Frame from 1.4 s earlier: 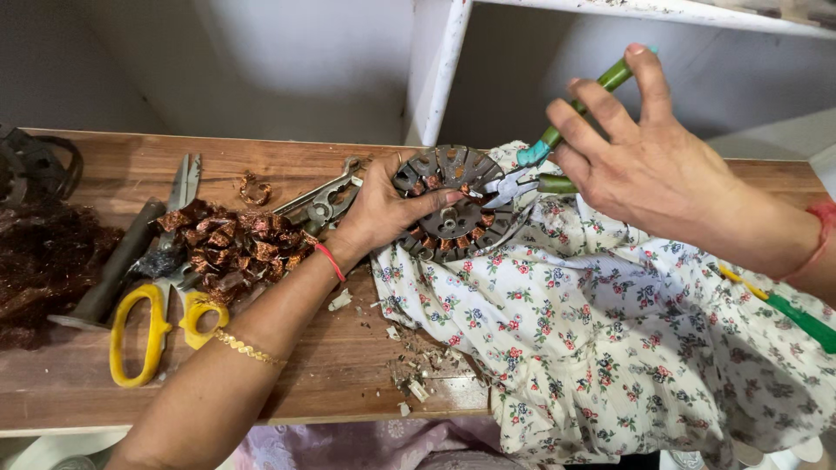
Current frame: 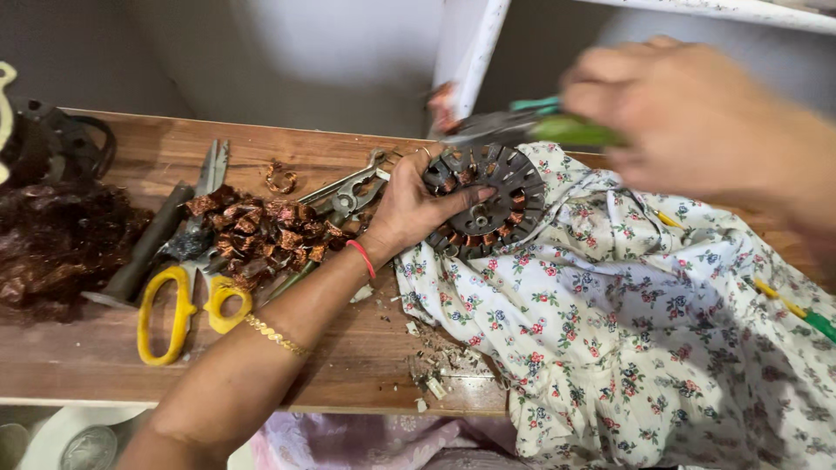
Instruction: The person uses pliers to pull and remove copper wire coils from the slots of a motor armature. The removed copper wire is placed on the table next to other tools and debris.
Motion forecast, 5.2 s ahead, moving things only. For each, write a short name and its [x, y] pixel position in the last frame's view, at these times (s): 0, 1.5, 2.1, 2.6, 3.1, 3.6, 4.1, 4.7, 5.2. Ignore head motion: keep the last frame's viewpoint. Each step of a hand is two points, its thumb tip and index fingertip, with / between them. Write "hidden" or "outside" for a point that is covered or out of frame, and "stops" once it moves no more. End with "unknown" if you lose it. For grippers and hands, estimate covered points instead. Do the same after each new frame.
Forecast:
round slotted motor armature: [481, 201] [481, 195] [475, 197] [482, 199] [566, 193] [520, 199] [493, 194] [466, 191] [465, 190]
green-handled cutting pliers: [529, 125] [574, 138] [556, 143] [546, 144] [552, 152] [546, 148] [576, 135] [565, 153] [563, 159]
left hand: [484, 199]/[475, 172] [452, 153]/[464, 130] [452, 159]/[456, 156] [464, 155]/[464, 159] [581, 239]/[571, 182] [515, 166]/[510, 165] [462, 141]/[463, 165] [466, 171]/[456, 153] [471, 184]/[467, 155]
right hand: [616, 157]/[589, 121] [575, 185]/[565, 153] [563, 186]/[556, 159] [563, 188]/[555, 164] [553, 185]/[559, 158] [567, 190]/[561, 162] [578, 180]/[568, 154] [576, 170]/[579, 145] [571, 175]/[576, 153]

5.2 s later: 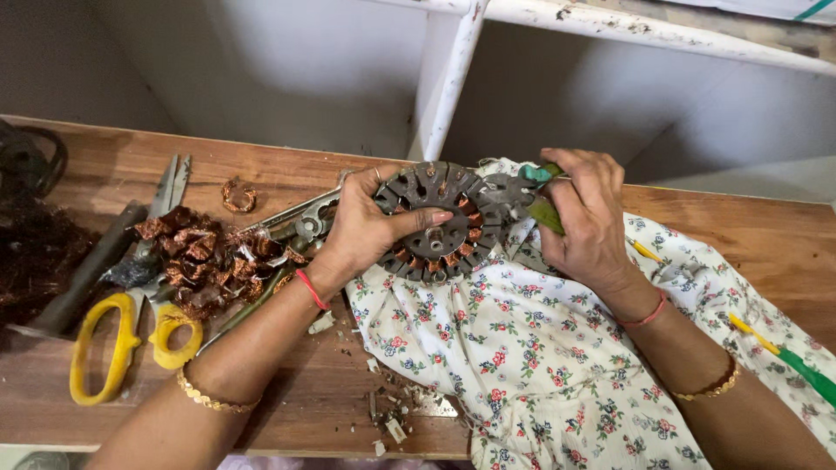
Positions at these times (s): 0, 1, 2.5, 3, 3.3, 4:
green-handled cutting pliers: [536, 192] [537, 184] [538, 224] [534, 216] [539, 195] [546, 205]
left hand: [441, 216]/[437, 186] [429, 229]/[429, 234] [447, 214]/[424, 174] [449, 214]/[429, 173] [453, 218]/[437, 181] [452, 235]/[447, 173]
right hand: [545, 208]/[548, 186] [544, 215]/[546, 186] [582, 267]/[587, 229] [576, 244]/[598, 212] [608, 211]/[603, 198] [604, 222]/[572, 200]

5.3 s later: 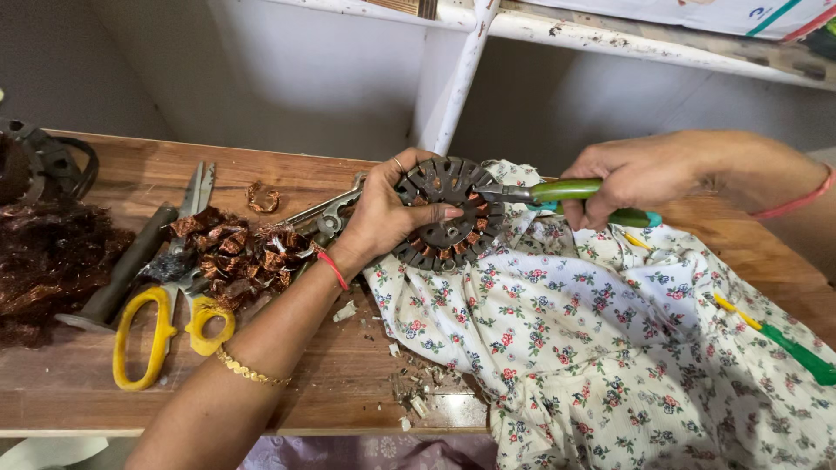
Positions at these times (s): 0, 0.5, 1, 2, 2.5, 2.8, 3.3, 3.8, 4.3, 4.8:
green-handled cutting pliers: [542, 196] [541, 203] [537, 202] [535, 187] [540, 204] [532, 207] [524, 211] [547, 191] [542, 201] [525, 209]
right hand: [588, 233]/[588, 232] [581, 239]/[567, 238] [575, 238]/[567, 240] [558, 209]/[575, 215] [559, 254]/[593, 229] [534, 254]/[554, 224] [528, 237]/[540, 218] [556, 222]/[571, 199] [542, 229]/[567, 215] [527, 242]/[564, 239]

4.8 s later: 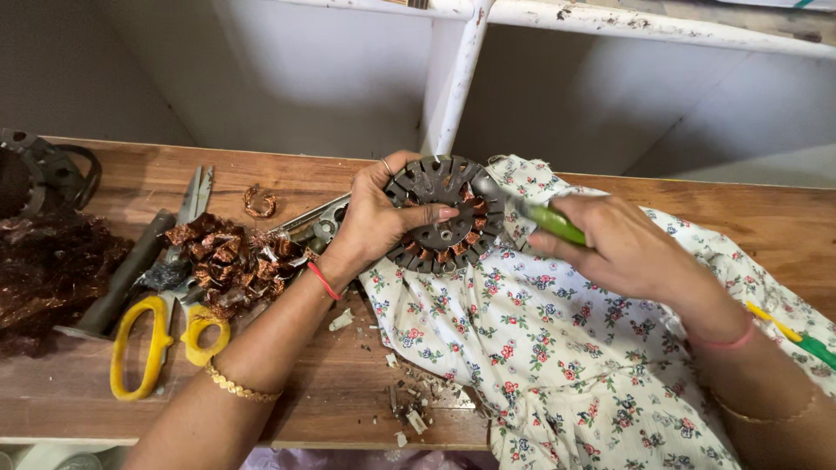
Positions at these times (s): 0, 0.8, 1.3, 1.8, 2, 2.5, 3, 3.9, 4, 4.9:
green-handled cutting pliers: [530, 211] [520, 235] [518, 232] [515, 229] [540, 197] [535, 213] [517, 228] [516, 229] [520, 225] [564, 206]
left hand: [452, 213]/[442, 178] [453, 212]/[443, 178] [451, 211]/[441, 177] [452, 212]/[443, 179] [451, 215]/[441, 181] [451, 214]/[441, 181] [453, 214]/[445, 181] [444, 211]/[438, 175] [440, 211]/[440, 160] [420, 213]/[443, 146]
right hand: [533, 246]/[572, 243] [518, 273]/[561, 276] [514, 266]/[549, 272] [507, 265]/[541, 272] [528, 231]/[552, 247] [518, 236]/[539, 248] [513, 260]/[530, 262] [533, 275]/[536, 265] [530, 262]/[533, 254] [593, 180]/[602, 151]

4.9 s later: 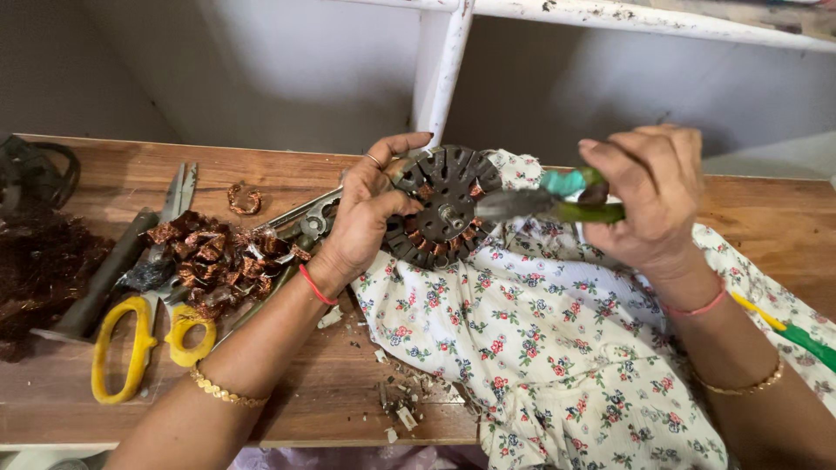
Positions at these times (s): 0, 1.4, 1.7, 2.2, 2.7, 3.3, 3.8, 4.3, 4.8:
green-handled cutting pliers: [551, 198] [549, 186] [546, 195] [545, 197] [538, 181] [508, 190] [541, 161] [543, 185] [536, 199]
left hand: [406, 209]/[428, 140] [403, 206]/[421, 155] [403, 205]/[424, 153] [404, 211]/[426, 151] [398, 213]/[429, 144] [400, 213]/[432, 161] [395, 209]/[426, 164] stops
right hand: [580, 172]/[589, 141] [561, 177]/[578, 143] [547, 184]/[566, 153] [555, 190]/[562, 158] [557, 186]/[566, 144] [528, 186]/[529, 145] [539, 170]/[547, 138] [575, 192]/[574, 156] [564, 207]/[559, 172]

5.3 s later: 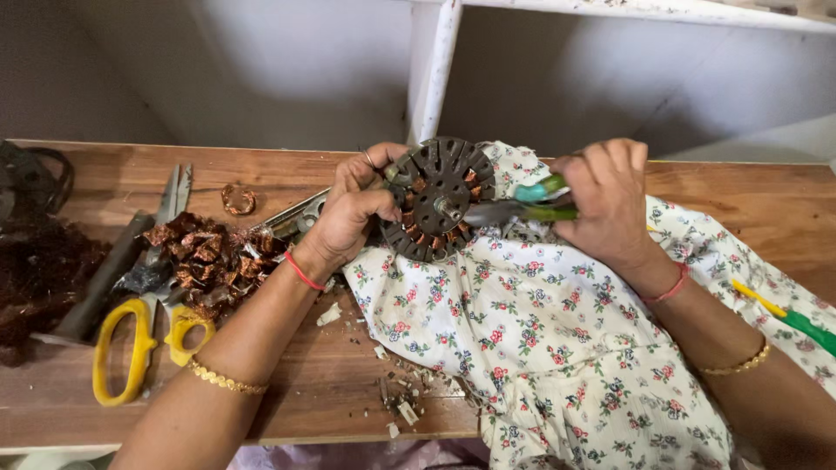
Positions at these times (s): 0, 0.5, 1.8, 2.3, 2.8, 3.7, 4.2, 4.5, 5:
round slotted motor armature: [438, 200] [439, 199] [452, 189] [450, 185] [454, 180] [427, 179] [462, 189] [444, 212] [464, 210]
green-handled cutting pliers: [526, 205] [508, 219] [524, 213] [521, 213] [520, 212] [514, 225] [521, 220] [538, 204] [547, 168]
left hand: [392, 209]/[419, 161] [393, 212]/[422, 166] [471, 245]/[447, 240] [455, 234]/[442, 237] [471, 231]/[454, 238] [451, 152]/[430, 143] [448, 154]/[421, 169] [437, 191]/[416, 193] [463, 208]/[455, 174]
right hand: [550, 199]/[561, 172] [524, 228]/[534, 193] [559, 211]/[565, 180] [561, 219]/[559, 181] [559, 218]/[558, 179] [546, 230]/[547, 215] [548, 229]/[543, 206] [593, 211]/[580, 183] [617, 176]/[608, 156]

